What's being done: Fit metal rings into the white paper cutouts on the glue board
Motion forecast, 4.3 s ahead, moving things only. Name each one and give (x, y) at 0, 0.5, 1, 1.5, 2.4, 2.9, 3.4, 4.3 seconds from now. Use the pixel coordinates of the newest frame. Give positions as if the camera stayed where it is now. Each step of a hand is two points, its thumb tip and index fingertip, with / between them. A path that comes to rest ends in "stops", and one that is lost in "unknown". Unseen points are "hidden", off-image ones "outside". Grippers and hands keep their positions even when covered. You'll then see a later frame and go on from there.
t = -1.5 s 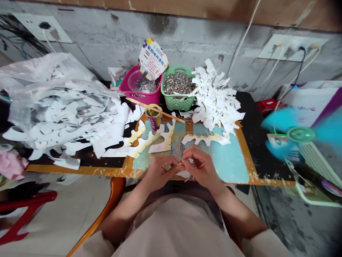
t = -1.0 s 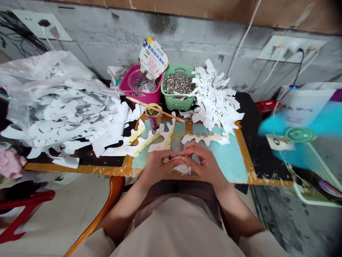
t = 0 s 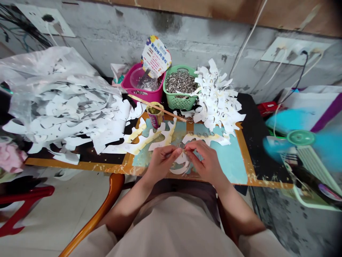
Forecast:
small metal ring: hidden hidden hidden hidden (192, 144) (186, 162) (185, 161) (182, 158)
left hand: (182, 148)/(174, 162) (176, 155)/(178, 157) (184, 154)/(181, 163) (178, 148)/(178, 152) (183, 160)/(182, 159) unknown
right hand: (188, 153)/(185, 154) (184, 154)/(181, 153) (187, 151)/(186, 156) (185, 153)/(187, 160) (197, 143)/(194, 148) (191, 158)/(190, 153) (188, 160)/(188, 159) (186, 160)/(184, 159)

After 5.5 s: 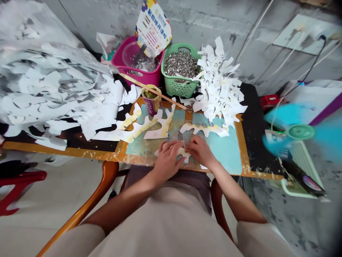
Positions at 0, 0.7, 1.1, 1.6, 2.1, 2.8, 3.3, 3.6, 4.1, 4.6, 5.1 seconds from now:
white notched paper cutout: (183, 152) (188, 155) stops
left hand: (182, 158)/(182, 145) (187, 151)/(187, 153) (186, 151)/(185, 153) (186, 152)/(187, 154) (186, 152)/(188, 149) (186, 153)/(189, 152) (186, 151)/(188, 148) (187, 151)/(188, 153) (185, 152)/(189, 154) (186, 153)/(189, 154) (183, 156)/(190, 153)
right hand: (187, 148)/(186, 150) (194, 152)/(190, 148) (190, 153)/(189, 154) (194, 152)/(190, 148) (194, 152)/(191, 152) (197, 159)/(191, 152) (194, 153)/(189, 153) (196, 152)/(192, 151) (197, 157)/(191, 149) (197, 156)/(194, 144) (194, 156)/(195, 142)

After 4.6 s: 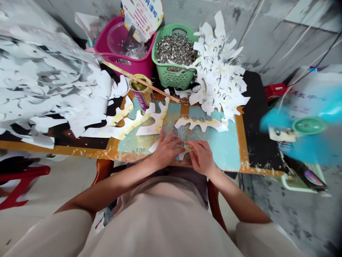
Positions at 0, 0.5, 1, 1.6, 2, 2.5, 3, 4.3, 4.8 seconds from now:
white notched paper cutout: (183, 153) (182, 154) (182, 153) (180, 151) (182, 154) (181, 155) (181, 153) (177, 150) (173, 150)
left hand: (180, 150)/(184, 151) (177, 153)/(185, 150) (181, 145)/(181, 148) (177, 150)/(183, 142) (181, 146)/(181, 149) (179, 145)/(190, 147) (175, 147)/(179, 149) (182, 160)/(184, 163) (177, 158)/(175, 153)
right hand: (192, 153)/(188, 141) (189, 154)/(189, 139) (190, 154)/(188, 141) (190, 157)/(182, 152) (190, 156)/(183, 151) (189, 158)/(181, 151) (189, 157)/(183, 152) (188, 157)/(193, 144) (191, 148)/(193, 142)

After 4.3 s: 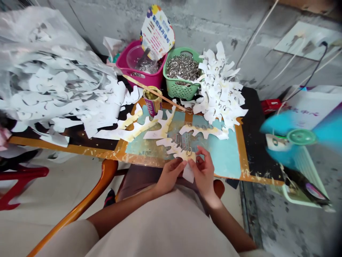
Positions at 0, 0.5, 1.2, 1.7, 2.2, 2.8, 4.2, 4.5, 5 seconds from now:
white notched paper cutout: (182, 153) (178, 153) (177, 154) (183, 156) (188, 160) (190, 161) (193, 163) stops
left hand: (186, 163)/(187, 166) (182, 161)/(180, 156) (182, 160)/(178, 152) (182, 174)/(173, 153) (188, 156)/(196, 149) (189, 158)/(193, 162) (194, 157)/(195, 157) (195, 156)/(193, 158) (191, 156)/(197, 155)
right hand: (192, 159)/(197, 148) (195, 152)/(197, 146) (187, 157)/(185, 155) (195, 156)/(191, 159) (195, 159)/(191, 161) (198, 160)/(192, 159) (202, 165)/(200, 153) (202, 165)/(201, 153) (199, 170)/(191, 162)

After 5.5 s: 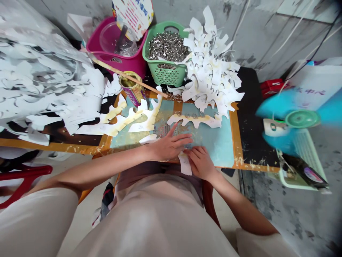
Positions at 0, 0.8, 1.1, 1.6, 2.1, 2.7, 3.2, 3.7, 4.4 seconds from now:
white notched paper cutout: (181, 155) (180, 154) (179, 152) (175, 150) (173, 152) (172, 144) stops
left hand: (180, 149)/(181, 152) (174, 150)/(181, 149) (173, 160)/(181, 155) (171, 162)/(178, 155) (167, 163)/(177, 156) (171, 166)/(183, 157) (168, 159)/(181, 160) (170, 158)/(181, 158) (162, 155)/(177, 155)
right hand: (189, 160)/(181, 152) (188, 161)/(182, 154) (188, 161)/(181, 155) (202, 149)/(197, 142) (191, 152)/(188, 148) (182, 154)/(179, 157) (188, 149)/(188, 155) (183, 149)/(182, 155) (194, 137)/(191, 146)

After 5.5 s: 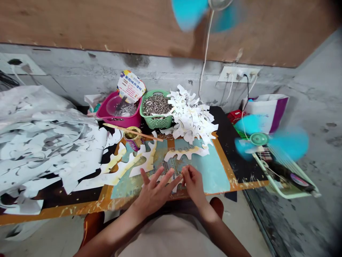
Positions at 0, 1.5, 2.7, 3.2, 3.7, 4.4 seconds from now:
left hand: (171, 185)/(182, 179) (157, 197)/(172, 177) (170, 202)/(178, 185) (174, 197)/(180, 186) stops
right hand: (185, 167)/(185, 176) (190, 167)/(187, 169) (220, 170)/(216, 173) (234, 192)/(230, 187) (236, 195)/(229, 186) (236, 186)/(249, 179)

